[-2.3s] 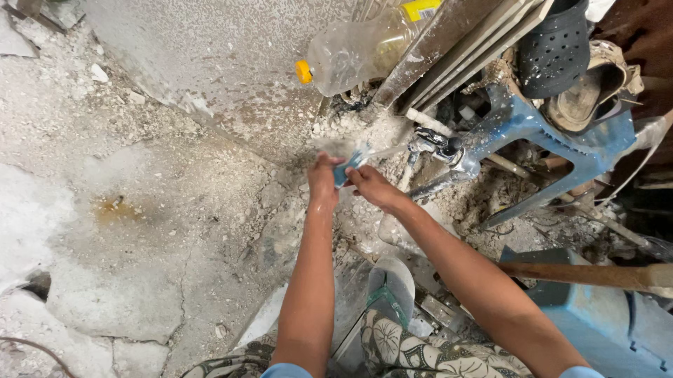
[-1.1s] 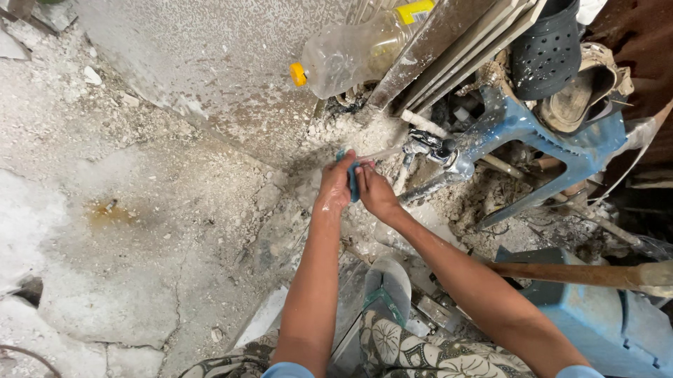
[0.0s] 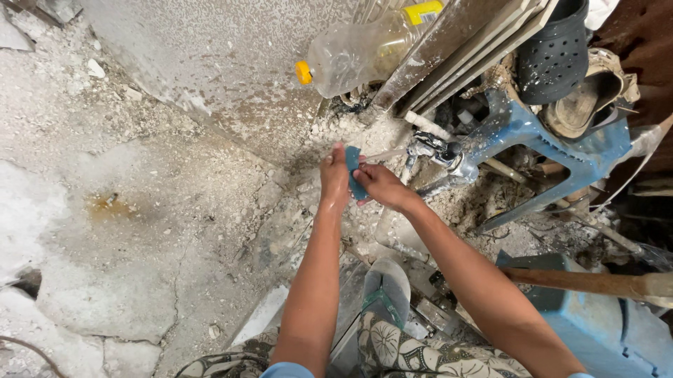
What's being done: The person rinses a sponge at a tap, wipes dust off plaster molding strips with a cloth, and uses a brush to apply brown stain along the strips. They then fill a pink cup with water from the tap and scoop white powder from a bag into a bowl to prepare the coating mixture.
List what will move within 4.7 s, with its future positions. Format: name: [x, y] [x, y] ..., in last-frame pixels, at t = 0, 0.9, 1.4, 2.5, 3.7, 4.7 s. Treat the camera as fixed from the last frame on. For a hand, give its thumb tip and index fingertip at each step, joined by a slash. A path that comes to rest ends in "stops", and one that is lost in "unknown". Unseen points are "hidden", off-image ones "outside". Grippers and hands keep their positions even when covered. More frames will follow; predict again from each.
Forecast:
small blue plastic scraper: [355, 172] hidden hidden [371, 153] [362, 162] hidden
left hand: [340, 129]/[362, 141] [380, 144]/[362, 136] [406, 152]/[377, 115] [338, 130]/[347, 133] [350, 123]/[361, 141] [452, 144]/[442, 141]
right hand: [341, 162]/[338, 178] [342, 123]/[339, 121] [351, 117]/[336, 107] [376, 117]/[375, 111] [351, 144]/[355, 143] [371, 101]/[355, 125]

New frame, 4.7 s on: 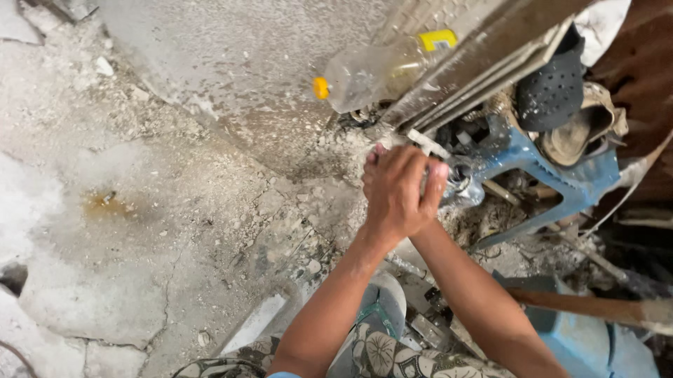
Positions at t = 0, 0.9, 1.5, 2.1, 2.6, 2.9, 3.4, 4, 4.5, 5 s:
left hand: [456, 165]/[446, 162] outside unknown
right hand: [380, 119]/[363, 140] [235, 191]/[197, 255] unknown

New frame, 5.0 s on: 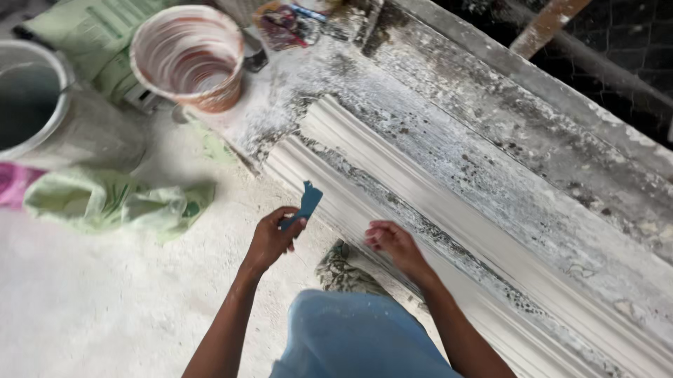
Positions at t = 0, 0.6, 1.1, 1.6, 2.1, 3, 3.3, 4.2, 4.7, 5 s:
small blue plastic scraper: [305, 205] [305, 79] [279, 50] stops
white cloth: hidden outside outside [436, 76] [326, 343] [275, 362] [312, 333] [323, 333] [268, 360] outside
left hand: [303, 222]/[302, 215] [310, 83]/[302, 74] [327, 96]/[311, 80] [367, 33]/[395, 31] [271, 227]/[294, 211] [243, 328]/[242, 322] [290, 365]/[291, 365] [340, 357]/[347, 359] outside outside
right hand: [377, 233]/[369, 228] [422, 161]/[419, 158] outside [380, 189]/[388, 180] outside outside outside [308, 366]/[317, 345] [260, 360]/[271, 344] [267, 350]/[279, 333]

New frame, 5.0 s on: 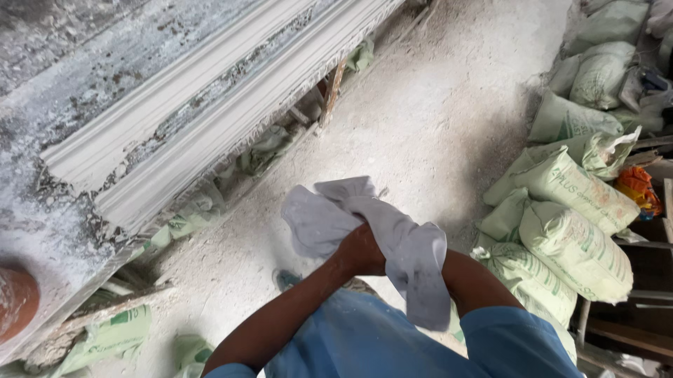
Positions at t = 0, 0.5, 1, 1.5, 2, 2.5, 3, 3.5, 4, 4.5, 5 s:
white cloth: [373, 236] [361, 246] [357, 165] [376, 170] [361, 163] [313, 200] [293, 148] [239, 58] [37, 76] outside outside
left hand: [402, 267]/[403, 240] [351, 263]/[346, 250] [395, 87]/[393, 81] [406, 170]/[393, 141] [346, 161]/[345, 156] [331, 201]/[334, 189] [309, 201]/[299, 167] [272, 126]/[248, 95] [53, 3]/outside outside outside
right hand: [331, 223]/[321, 220] [397, 261]/[393, 249] [356, 193]/[344, 182] [407, 142]/[390, 130] [339, 193]/[333, 181] [313, 193]/[311, 189] [295, 183]/[292, 164] outside outside [186, 22]/[181, 24] [227, 67]/[224, 73]

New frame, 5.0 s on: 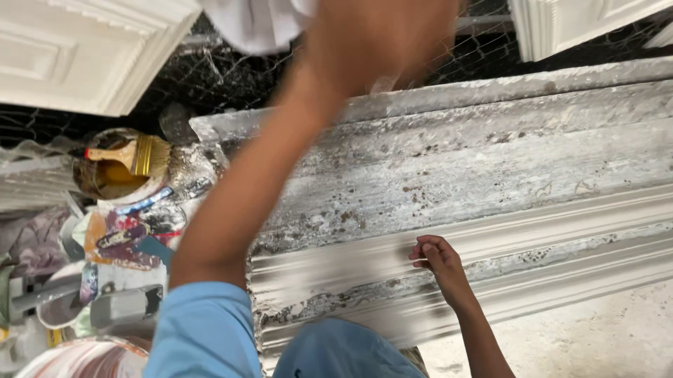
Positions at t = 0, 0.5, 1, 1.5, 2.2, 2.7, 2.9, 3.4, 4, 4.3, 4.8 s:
long brown cornice mold with gray back: [463, 131] [466, 133] [477, 170] [444, 185] [454, 186] [465, 177] [435, 182] [429, 181] [418, 185] stops
wooden paintbrush with black and red tip: [131, 155] [131, 155] [131, 155] [131, 155] [131, 155] [131, 155] [131, 155] [131, 155] [131, 155] [131, 155] [146, 148]
left hand: [425, 81]/[436, 53] [327, 139]/[327, 119] [324, 210]/[333, 205] [297, 240]/[296, 233] [313, 240]/[302, 233] [295, 206]/[291, 195] [245, 203]/[226, 196] [242, 205]/[213, 206] [271, 258]/[250, 245] [243, 245]/[217, 228] [129, 139]/[125, 138]
right hand: [428, 244]/[418, 240] [445, 216]/[437, 213] [490, 171]/[469, 174] [455, 190]/[449, 195] [451, 195]/[441, 206] [457, 187]/[461, 190] [431, 200]/[434, 188] [431, 201]/[436, 188] [412, 210]/[413, 195] [394, 215]/[392, 200] [320, 229]/[320, 214]

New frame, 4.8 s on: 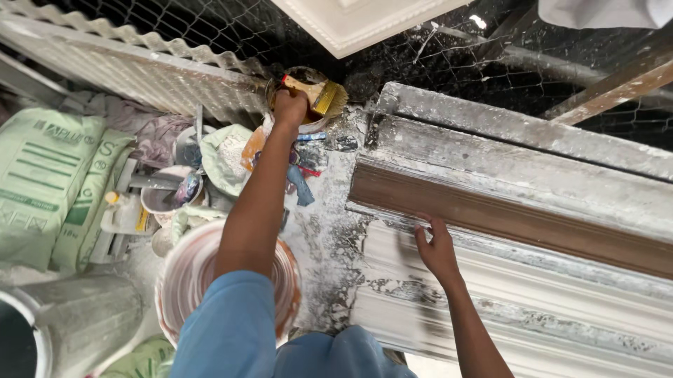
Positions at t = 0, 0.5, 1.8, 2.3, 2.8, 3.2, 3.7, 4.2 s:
wooden paintbrush with black and red tip: [316, 94] [307, 89] [281, 83] [268, 79] [290, 85] [359, 139] [449, 184] [621, 225]
left hand: [309, 81]/[301, 79] [323, 76]/[318, 82] [286, 61]/[284, 54] [265, 67]/[259, 61] [296, 66]/[292, 59] [361, 136]/[364, 125] [434, 197]/[450, 194] [584, 241]/[617, 236]
right hand: [418, 227]/[420, 214] [417, 240]/[419, 231] [423, 234]/[421, 229] [435, 245]/[433, 239] [435, 239]/[433, 232] [443, 258]/[442, 252] [474, 290]/[472, 280] [549, 324]/[544, 313]

